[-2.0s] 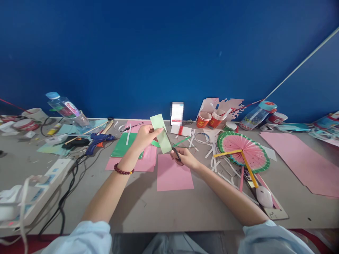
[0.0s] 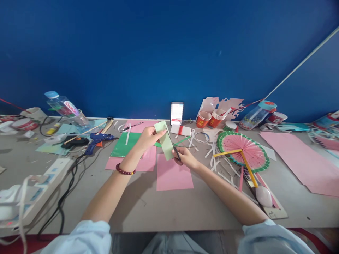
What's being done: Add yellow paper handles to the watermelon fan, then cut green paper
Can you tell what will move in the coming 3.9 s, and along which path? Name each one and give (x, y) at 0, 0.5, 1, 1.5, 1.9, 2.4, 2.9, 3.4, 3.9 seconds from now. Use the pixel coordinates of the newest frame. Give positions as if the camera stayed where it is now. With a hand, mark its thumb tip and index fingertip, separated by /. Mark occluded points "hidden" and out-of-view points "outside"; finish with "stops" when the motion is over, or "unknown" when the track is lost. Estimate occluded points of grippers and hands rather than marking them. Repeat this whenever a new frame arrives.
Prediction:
light green paper strip: (165, 140) (165, 140) (164, 141) (165, 144) (167, 145) (167, 145) (164, 141) (166, 134) (160, 125)
left hand: (167, 131)/(167, 136) (168, 131)/(166, 137) (166, 130)/(161, 136) (166, 130)/(164, 136) (167, 132)/(164, 138) (168, 132)/(163, 138) (164, 128)/(162, 132) (169, 134)/(167, 131) (162, 128)/(161, 123)
right hand: (170, 151)/(175, 157) (169, 152)/(176, 156) (169, 153)/(177, 157) (169, 153)/(177, 157) (170, 152)/(177, 156) (169, 152)/(177, 156) (171, 148)/(175, 154) (172, 150)/(177, 151) (175, 147)/(174, 153)

